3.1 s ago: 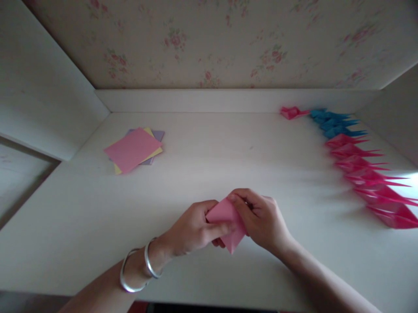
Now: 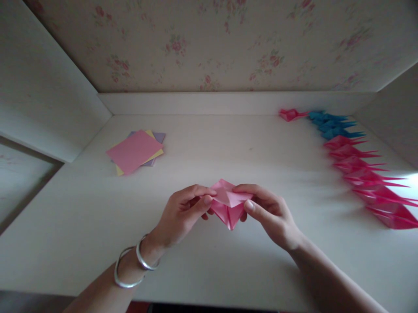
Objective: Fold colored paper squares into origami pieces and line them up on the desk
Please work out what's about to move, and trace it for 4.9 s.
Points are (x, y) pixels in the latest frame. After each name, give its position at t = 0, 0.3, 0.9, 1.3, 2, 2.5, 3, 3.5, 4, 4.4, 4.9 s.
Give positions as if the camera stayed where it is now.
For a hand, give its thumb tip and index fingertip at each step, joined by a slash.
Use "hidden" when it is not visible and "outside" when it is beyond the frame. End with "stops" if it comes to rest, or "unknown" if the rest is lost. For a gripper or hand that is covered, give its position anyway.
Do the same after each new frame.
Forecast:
pink folded origami paper: (228, 203) (228, 205) (232, 210) (229, 206) (222, 206) (223, 209) (224, 210) (230, 209) (226, 217) (226, 217) (219, 205)
left hand: (212, 198)/(218, 196) (214, 210)/(221, 204) (219, 218)/(224, 211) (216, 212)/(222, 212) (219, 204)/(227, 206) (220, 207)/(223, 186) (219, 205)/(223, 187) (217, 205)/(225, 188) (224, 204)/(227, 212) (222, 202)/(225, 195) (212, 190)/(215, 183)
right hand: (242, 203)/(233, 192) (240, 234)/(231, 205) (241, 228)/(233, 211) (241, 210)/(237, 217) (230, 203)/(227, 206) (231, 201)/(230, 198) (232, 199)/(230, 197) (236, 192)/(236, 191) (228, 200)/(228, 199) (227, 198)/(228, 197) (231, 232)/(221, 203)

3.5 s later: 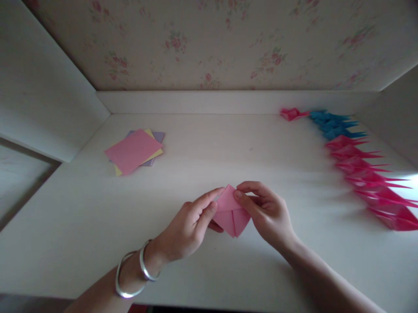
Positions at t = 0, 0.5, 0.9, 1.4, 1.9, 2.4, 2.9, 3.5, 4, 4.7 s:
pink folded origami paper: (231, 211) (227, 219) (227, 219) (220, 207) (219, 208) (222, 211) (222, 215) (227, 225) (230, 221) (231, 217)
left hand: (218, 207)/(226, 190) (225, 205)/(228, 214) (223, 204)/(226, 196) (212, 191)/(215, 184) (212, 192)/(215, 183) (220, 204)/(223, 191) (220, 204)/(221, 189) (224, 209)/(226, 205) (218, 202)/(225, 201) (219, 204)/(223, 201)
right hand: (238, 193)/(237, 193) (229, 202)/(229, 201) (228, 200)/(229, 199) (233, 235)/(222, 205) (229, 231)/(220, 210) (230, 203)/(227, 206) (228, 204)/(224, 206) (228, 203)/(225, 205) (228, 204)/(224, 202) (233, 205)/(228, 198)

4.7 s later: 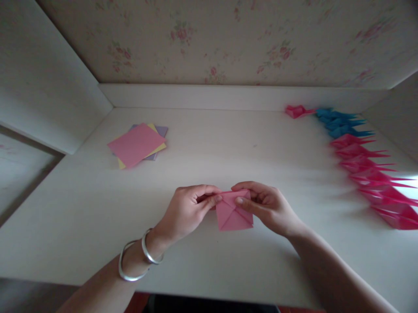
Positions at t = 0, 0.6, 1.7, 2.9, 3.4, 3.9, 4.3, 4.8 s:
right hand: (236, 199)/(231, 193) (232, 199)/(231, 195) (237, 189)/(228, 191) (231, 196)/(225, 188) (230, 196)/(227, 188) (234, 192)/(227, 189) (236, 189)/(230, 194) (239, 186)/(231, 179)

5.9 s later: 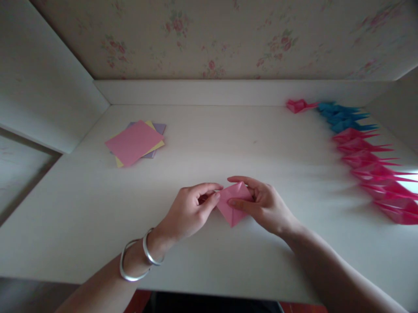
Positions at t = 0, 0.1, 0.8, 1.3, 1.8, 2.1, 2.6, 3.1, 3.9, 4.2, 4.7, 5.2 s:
pink folded origami paper: (234, 203) (233, 202) (229, 191) (227, 191) (230, 188) (230, 194) (232, 210) (235, 203) (234, 190) (236, 188) (230, 185) (230, 186)
left hand: (221, 196)/(227, 190) (219, 197)/(226, 191) (218, 191)/(218, 185) (216, 195)/(220, 189) (220, 194)/(224, 187) (221, 202)/(225, 188) (230, 225)/(233, 205) (225, 214)/(231, 203) (222, 205)/(225, 207) (228, 211)/(231, 203) (222, 193)/(225, 198) (221, 197)/(227, 201)
right hand: (229, 200)/(227, 181) (228, 200)/(226, 182) (234, 198)/(225, 189) (240, 199)/(233, 191) (242, 190)/(228, 187) (242, 201)/(237, 191) (241, 229)/(228, 208) (244, 221)/(236, 201) (241, 211)/(236, 201) (242, 196)/(242, 204) (235, 192)/(237, 200) (240, 183)/(240, 196)

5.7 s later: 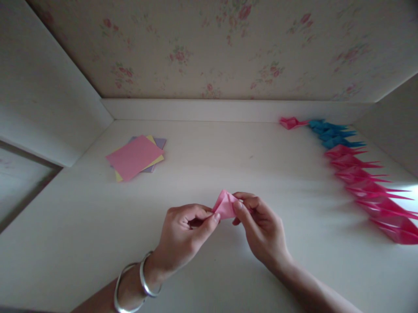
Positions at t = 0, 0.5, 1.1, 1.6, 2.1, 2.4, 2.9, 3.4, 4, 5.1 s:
pink folded origami paper: (225, 205) (221, 214) (219, 223) (221, 224) (218, 225) (217, 223) (220, 202) (224, 214) (222, 208) (218, 216)
left hand: (219, 216)/(218, 228) (222, 219)/(224, 202) (217, 215)/(224, 206) (216, 212)/(222, 214) (214, 211)/(219, 217) (214, 211)/(219, 213) (220, 214)/(213, 196) (218, 227)/(231, 223) (224, 222)/(227, 222) (215, 211)/(220, 200)
right hand: (236, 205)/(237, 215) (229, 215)/(238, 228) (224, 217)/(240, 229) (230, 229)/(230, 223) (230, 220)/(231, 225) (229, 215)/(230, 222) (234, 207)/(235, 210) (233, 227)/(227, 221) (232, 216)/(228, 217) (227, 214)/(227, 209)

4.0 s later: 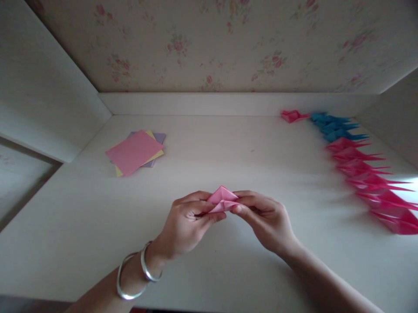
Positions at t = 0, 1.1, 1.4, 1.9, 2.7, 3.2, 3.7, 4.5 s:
pink folded origami paper: (223, 200) (219, 208) (219, 215) (222, 217) (222, 211) (223, 208) (223, 202) (225, 201)
left hand: (225, 213)/(227, 213) (215, 203)/(220, 192) (219, 207)/(222, 203) (219, 206)/(224, 206) (217, 202)/(221, 198) (216, 200)/(220, 196) (214, 196)/(216, 192) (215, 198)/(216, 194)
right hand: (233, 208)/(228, 209) (228, 206)/(228, 201) (228, 208)/(227, 209) (230, 205)/(227, 200) (229, 195)/(220, 203) (226, 200)/(216, 206) (228, 198)/(216, 198) (227, 199)/(219, 201)

